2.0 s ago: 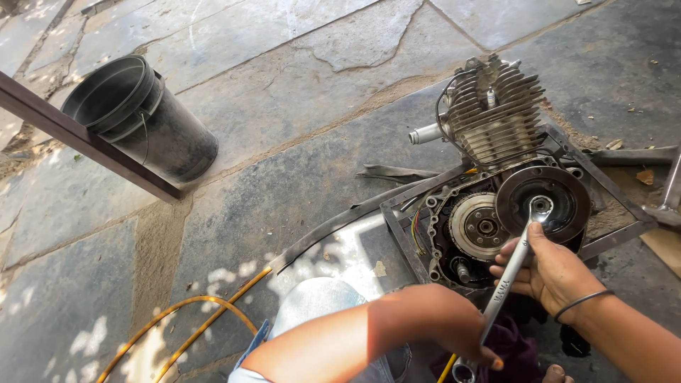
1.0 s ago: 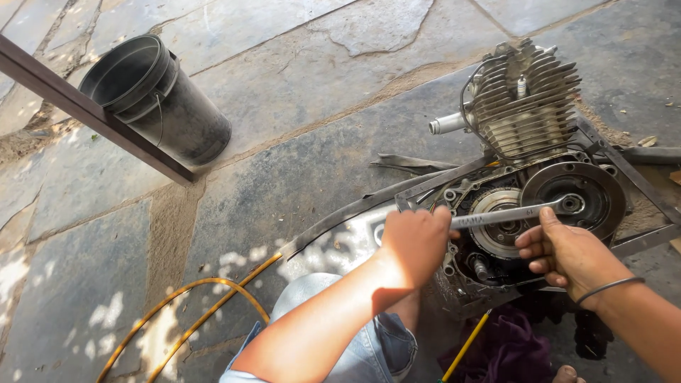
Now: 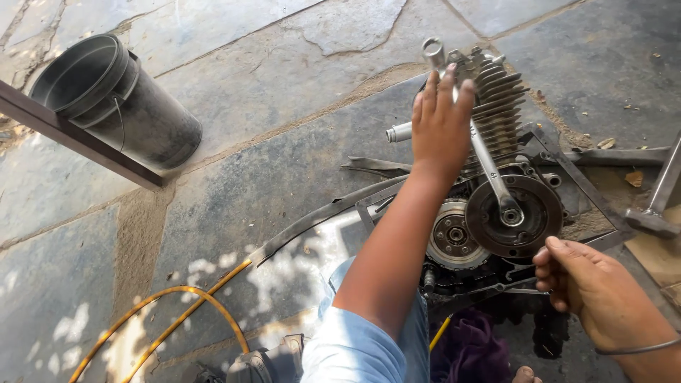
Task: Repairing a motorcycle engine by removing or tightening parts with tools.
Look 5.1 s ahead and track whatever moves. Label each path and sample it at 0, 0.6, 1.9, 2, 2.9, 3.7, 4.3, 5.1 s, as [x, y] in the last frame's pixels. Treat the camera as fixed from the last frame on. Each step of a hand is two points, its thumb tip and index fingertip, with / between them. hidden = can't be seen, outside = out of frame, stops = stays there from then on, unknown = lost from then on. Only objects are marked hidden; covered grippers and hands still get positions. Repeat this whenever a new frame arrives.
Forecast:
long silver ring spanner: [472, 133] [518, 119] [591, 155] [599, 176] [577, 295] [464, 290] [457, 277] [544, 317]
round dark metal rotor: [514, 216] [512, 219] [512, 231] stops
left hand: [456, 107]/[468, 82] [512, 133]/[534, 101] [584, 225]/[603, 176] [583, 234]/[613, 197] [583, 299]/[622, 257] [535, 272]/[558, 223] [494, 263]/[497, 219] [524, 323]/[516, 303]
right hand: [556, 243]/[543, 264] [564, 239]/[547, 256] [559, 245]/[547, 257] [586, 236]/[563, 251] [574, 316]/[597, 297] [444, 323]/[452, 305] [428, 302]/[443, 313] [456, 332]/[446, 308]

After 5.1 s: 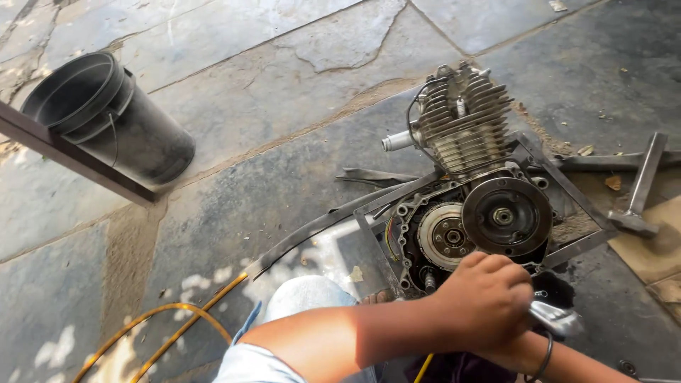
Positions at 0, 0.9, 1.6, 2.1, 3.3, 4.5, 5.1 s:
long silver ring spanner: [545, 315] [567, 242] [589, 252] [599, 244] [568, 266] [470, 279] [587, 248]
round dark metal rotor: [505, 216] [505, 216] [505, 216] [505, 216] [517, 228] [518, 222] [529, 228]
left hand: [526, 318]/[517, 299] [521, 226]/[514, 203] [504, 239]/[504, 221] [520, 230]/[501, 186] [517, 216]/[489, 188] [483, 225]/[465, 190] [460, 213]/[449, 188]
right hand: [460, 336]/[449, 313] [585, 264]/[591, 247] [605, 259]/[611, 250] [617, 255]/[625, 259] [575, 272]/[585, 288] [469, 268]/[458, 282] [578, 236]/[571, 258]

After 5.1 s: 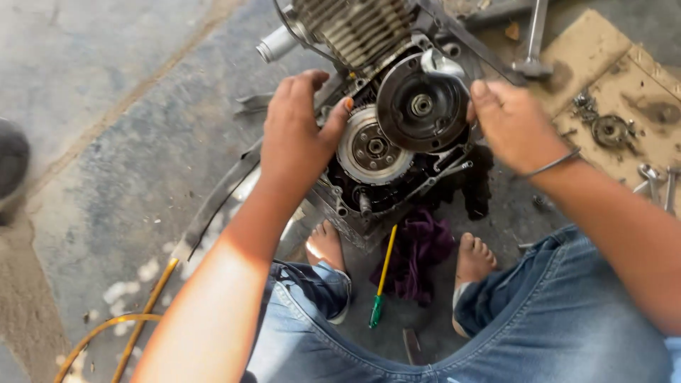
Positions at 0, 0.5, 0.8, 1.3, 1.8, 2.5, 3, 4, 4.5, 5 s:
long silver ring spanner: [484, 98] [539, 123] [411, 210] [526, 109] [444, 185] [541, 79] [534, 100] [532, 113] [429, 183] [485, 147]
round dark metal rotor: [422, 104] [422, 104] [422, 104] [422, 104] [409, 106] [412, 96] [412, 96] [412, 96] [410, 97] [408, 101]
left hand: [346, 106]/[324, 78] [350, 111]/[328, 83] [350, 109]/[330, 81] [360, 104]/[339, 77] [360, 115]/[347, 82] [352, 103]/[335, 76] [356, 103]/[339, 76] [375, 79]/[363, 73] [373, 125]/[350, 118] [383, 66]/[370, 63]
right hand: [474, 88]/[471, 114] [456, 121]/[491, 118] [392, 192]/[402, 201] [443, 109]/[480, 108] [412, 167]/[438, 170] [447, 111]/[490, 100] [448, 94]/[479, 97] [440, 106]/[464, 113] [416, 144]/[420, 163] [431, 126]/[441, 138]

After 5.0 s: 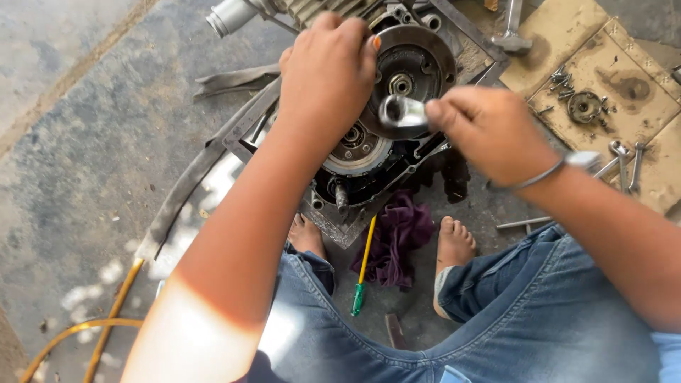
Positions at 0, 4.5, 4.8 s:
long silver ring spanner: [487, 134] [370, 180] [365, 179]
left hand: [374, 42]/[358, 38] [369, 74]/[354, 75] [373, 72]/[360, 65]
right hand: [430, 112]/[438, 124] [329, 255]/[332, 258] [325, 257]/[326, 253]

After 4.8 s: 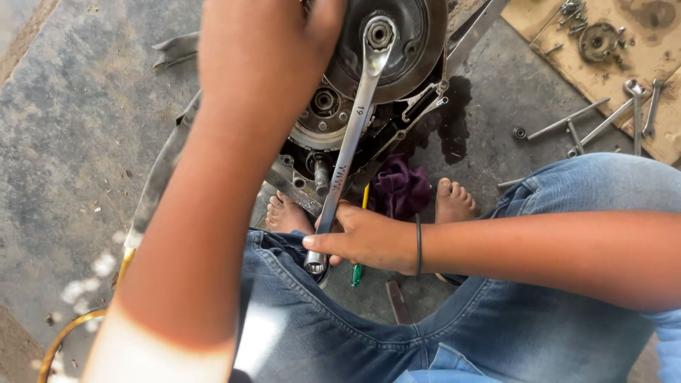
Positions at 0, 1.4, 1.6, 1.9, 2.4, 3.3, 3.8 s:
long silver ring spanner: [349, 146] [373, 175] [368, 168] [370, 168] [377, 160] [268, 54] outside
round dark metal rotor: [381, 36] hidden [365, 43] [366, 36] [422, 10] [422, 25] outside
right hand: [308, 239]/[312, 232] [369, 163]/[363, 202] [365, 160]/[354, 199] [375, 154]/[362, 192] [397, 124]/[367, 167] [323, 25]/[262, 37] outside

